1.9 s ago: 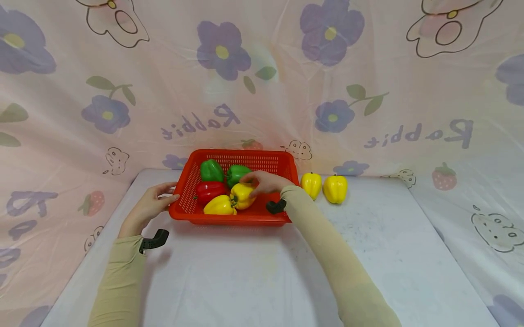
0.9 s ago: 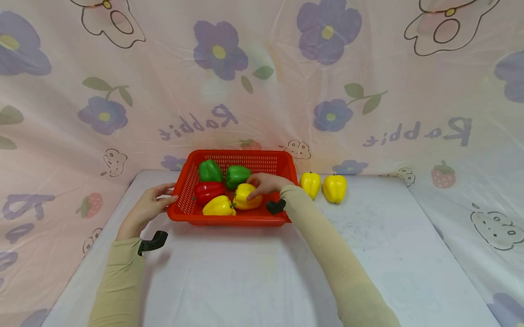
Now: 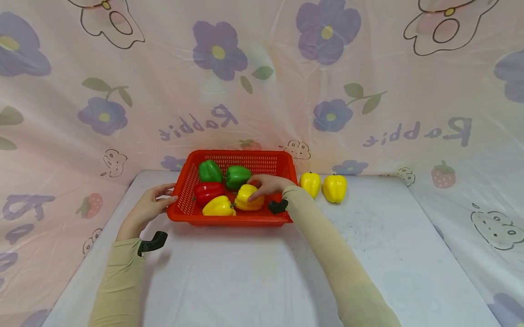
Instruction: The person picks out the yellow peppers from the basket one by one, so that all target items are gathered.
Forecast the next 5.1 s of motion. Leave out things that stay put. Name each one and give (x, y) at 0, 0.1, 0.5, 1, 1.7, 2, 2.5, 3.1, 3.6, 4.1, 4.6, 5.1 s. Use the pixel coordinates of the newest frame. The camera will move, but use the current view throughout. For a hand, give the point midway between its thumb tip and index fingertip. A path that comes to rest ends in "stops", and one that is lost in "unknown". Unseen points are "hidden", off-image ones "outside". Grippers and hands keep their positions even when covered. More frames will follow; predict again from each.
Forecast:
yellow bell pepper: (249, 197) (249, 197) (250, 197) (252, 195) (261, 188) (265, 185) (275, 180) (289, 178) (302, 181) (313, 189) (320, 200) (316, 208)
right hand: (248, 193) (249, 193) (251, 192) (252, 189) (264, 183) (270, 178) (282, 172) (297, 170) (313, 173) (325, 182) (333, 193) (328, 202)

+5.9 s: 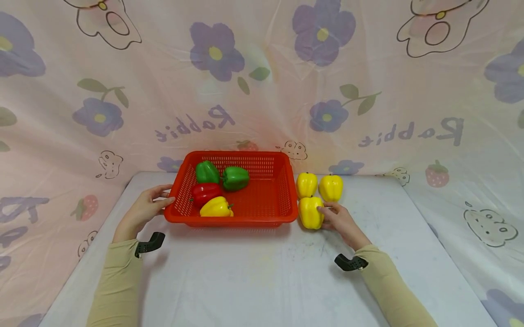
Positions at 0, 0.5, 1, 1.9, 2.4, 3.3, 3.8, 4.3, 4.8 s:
right hand: (323, 206) (327, 208) (328, 209) (328, 207) (336, 197) (309, 175) (278, 177) (251, 180) (239, 180)

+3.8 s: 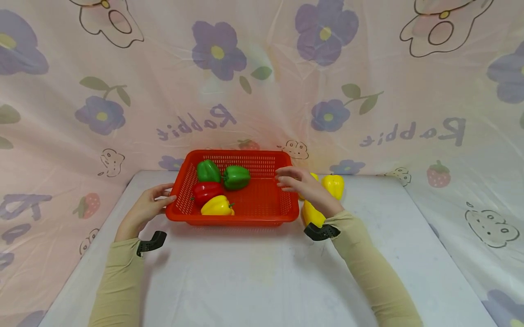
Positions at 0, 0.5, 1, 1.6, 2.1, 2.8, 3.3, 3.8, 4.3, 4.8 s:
right hand: (279, 176) (252, 180) (240, 179) (230, 184) (228, 192) (225, 199) (224, 202) stops

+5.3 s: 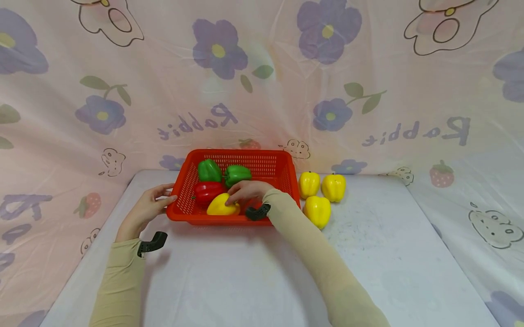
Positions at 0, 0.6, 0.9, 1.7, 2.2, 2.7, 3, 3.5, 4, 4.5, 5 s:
yellow bell pepper: (223, 205) (233, 205) (238, 203) (249, 195) (259, 187) (275, 188) (285, 189) (314, 192) (338, 202) (349, 217) (348, 220)
right hand: (228, 201) (237, 199) (241, 197) (251, 186) (265, 179) (280, 178) (289, 178) (320, 180) (345, 189) (355, 204) (353, 208)

